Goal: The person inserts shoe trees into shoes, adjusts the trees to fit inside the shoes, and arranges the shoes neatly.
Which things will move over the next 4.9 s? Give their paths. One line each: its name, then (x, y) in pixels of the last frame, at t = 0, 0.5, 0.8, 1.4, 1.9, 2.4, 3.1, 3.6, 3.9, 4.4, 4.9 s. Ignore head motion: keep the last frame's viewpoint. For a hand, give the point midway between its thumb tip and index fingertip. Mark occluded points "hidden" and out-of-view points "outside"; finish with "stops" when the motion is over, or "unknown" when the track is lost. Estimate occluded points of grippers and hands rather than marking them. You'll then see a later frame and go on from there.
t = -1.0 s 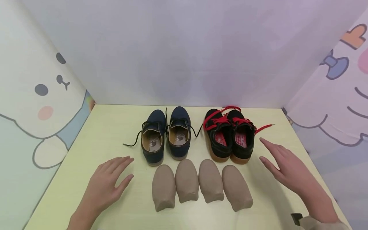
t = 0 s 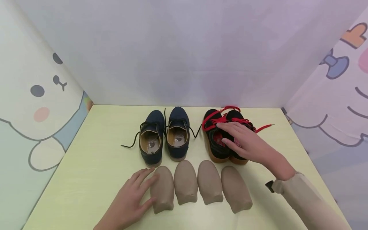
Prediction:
beige foam shoe tree: (163, 188) (163, 188) (163, 188) (163, 188) (163, 188) (163, 188) (164, 186) (164, 187) (164, 185) (161, 180) (153, 171)
left hand: (157, 190) (165, 195) (169, 197) (173, 200) (173, 201) (170, 201) (167, 200) (167, 199) (165, 198) (160, 194) (152, 184)
right hand: (221, 135) (202, 132) (194, 130) (179, 127) (169, 125) (160, 129) (154, 130) stops

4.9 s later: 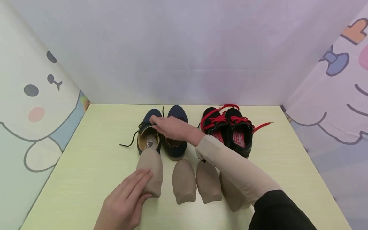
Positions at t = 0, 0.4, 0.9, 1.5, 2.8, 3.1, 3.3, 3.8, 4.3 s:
beige foam shoe tree: (151, 172) (148, 163) (148, 156) (148, 151) (150, 147) (150, 146) (150, 144) (150, 142) (150, 140)
navy lace-up shoe: (149, 137) (149, 135) (149, 133) (149, 132) stops
left hand: (150, 186) (147, 176) (147, 167) (148, 161) (145, 159) (145, 155) (145, 154) (150, 152) (154, 155)

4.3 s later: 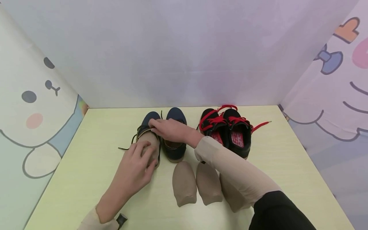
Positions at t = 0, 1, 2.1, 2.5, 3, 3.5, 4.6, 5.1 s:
left hand: (154, 157) (154, 150) (149, 143) stops

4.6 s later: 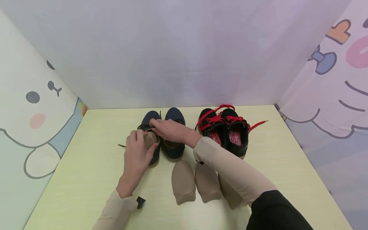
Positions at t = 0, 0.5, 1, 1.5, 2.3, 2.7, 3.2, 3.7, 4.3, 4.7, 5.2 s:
left hand: (150, 142) (148, 141) (141, 140) (140, 143) (141, 145) (142, 145) (141, 140) (142, 136) stops

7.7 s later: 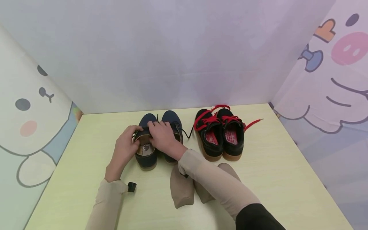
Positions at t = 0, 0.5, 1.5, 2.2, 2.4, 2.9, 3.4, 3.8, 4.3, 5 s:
left hand: (138, 135) (137, 136) (138, 135) (138, 136) (139, 136) (138, 136) (139, 134) (146, 134) (154, 131) (164, 132)
right hand: (148, 133) (148, 133) (147, 132) (148, 131) (148, 131) (148, 132) (147, 132) (152, 135) (157, 141) (164, 155)

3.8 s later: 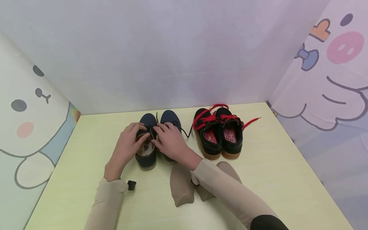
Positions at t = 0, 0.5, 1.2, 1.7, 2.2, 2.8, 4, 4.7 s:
left hand: (145, 133) (154, 131) (163, 131) (167, 134) (166, 133) stops
right hand: (151, 135) (157, 141) (164, 154) (168, 169) (170, 188) (174, 199) stops

